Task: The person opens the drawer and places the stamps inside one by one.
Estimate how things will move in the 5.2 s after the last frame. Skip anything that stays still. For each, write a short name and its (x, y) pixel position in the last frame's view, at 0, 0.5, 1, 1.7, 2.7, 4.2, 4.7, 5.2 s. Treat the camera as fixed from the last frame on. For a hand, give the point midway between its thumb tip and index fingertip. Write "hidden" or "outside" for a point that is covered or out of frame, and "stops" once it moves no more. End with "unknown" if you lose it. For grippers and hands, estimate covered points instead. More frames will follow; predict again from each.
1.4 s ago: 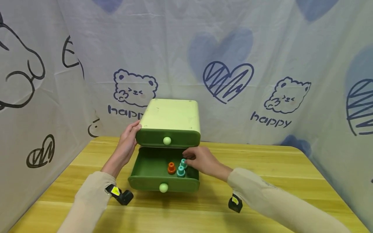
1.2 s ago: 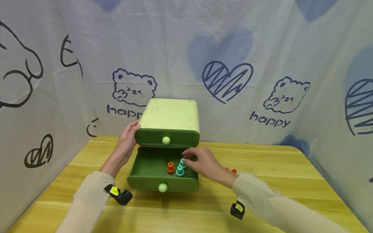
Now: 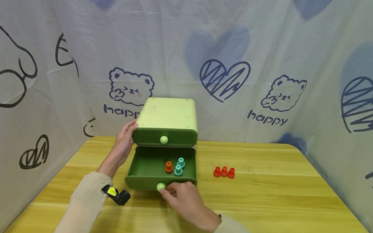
green drawer with round knob: (162, 174) (162, 171) (163, 165) (165, 154) stops
green drawer with round knob: hidden hidden hidden (159, 169) (159, 169) (162, 169) (163, 171) (164, 175)
right hand: (162, 187) (158, 185) (162, 174) (163, 161) (165, 158) (165, 172) (165, 175) (163, 181)

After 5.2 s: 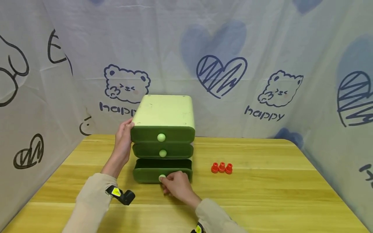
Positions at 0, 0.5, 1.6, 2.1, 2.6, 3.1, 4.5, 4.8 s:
green drawer with round knob: (162, 173) (162, 177) (161, 186) stops
small red stamp: (229, 169) (229, 169) (229, 169) (229, 169) (229, 169) (229, 169) (228, 165) (224, 163)
right hand: (161, 179) (161, 186) (158, 203) (163, 206) (197, 170) (224, 157) (225, 159) (222, 157)

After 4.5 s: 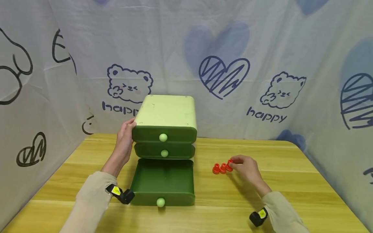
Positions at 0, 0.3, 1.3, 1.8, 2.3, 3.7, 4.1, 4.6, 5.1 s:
small red stamp: (230, 166) (226, 164) (209, 164) (196, 169) (185, 169) (170, 178) stops
right hand: (227, 160) (223, 158) (206, 158) (194, 163) (182, 165) (169, 172) (174, 167) (198, 159) (221, 156)

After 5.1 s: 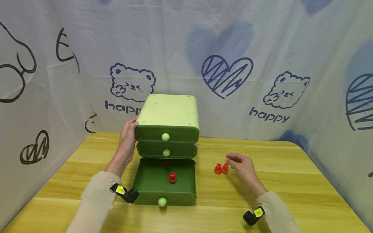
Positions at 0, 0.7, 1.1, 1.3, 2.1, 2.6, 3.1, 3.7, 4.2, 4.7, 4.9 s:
small red stamp: (225, 169) (225, 169) (225, 168) (225, 168) (225, 169) (221, 168) (213, 169) (204, 168) (200, 167) (191, 169) (187, 173)
right hand: (223, 156) (222, 162) (222, 163) (222, 164) (221, 163) (218, 163) (210, 164) (201, 163) (197, 162) (189, 164) (185, 169)

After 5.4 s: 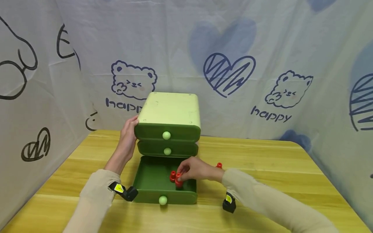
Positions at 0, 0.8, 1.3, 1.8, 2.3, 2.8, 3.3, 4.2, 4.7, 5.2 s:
small red stamp: (219, 166) (219, 166) (219, 166) (219, 166) (219, 166) (219, 166) (219, 166) (216, 171) (216, 172) (212, 170)
right hand: (178, 175) (171, 176) (173, 175) (180, 168) (203, 158) (221, 161) (220, 162) (215, 165) (215, 165) (210, 164)

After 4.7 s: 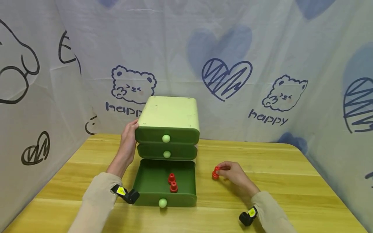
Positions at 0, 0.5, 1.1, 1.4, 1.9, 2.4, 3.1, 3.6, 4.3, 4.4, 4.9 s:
small red stamp: (216, 173) (212, 172) (205, 171) (200, 170) (193, 171) (187, 173) (181, 175) (180, 177) (181, 181) (181, 181) hidden
right hand: (214, 167) (209, 166) (203, 166) (198, 166) (191, 166) (184, 168) (179, 170) (178, 174) (179, 172) (180, 172) (175, 183)

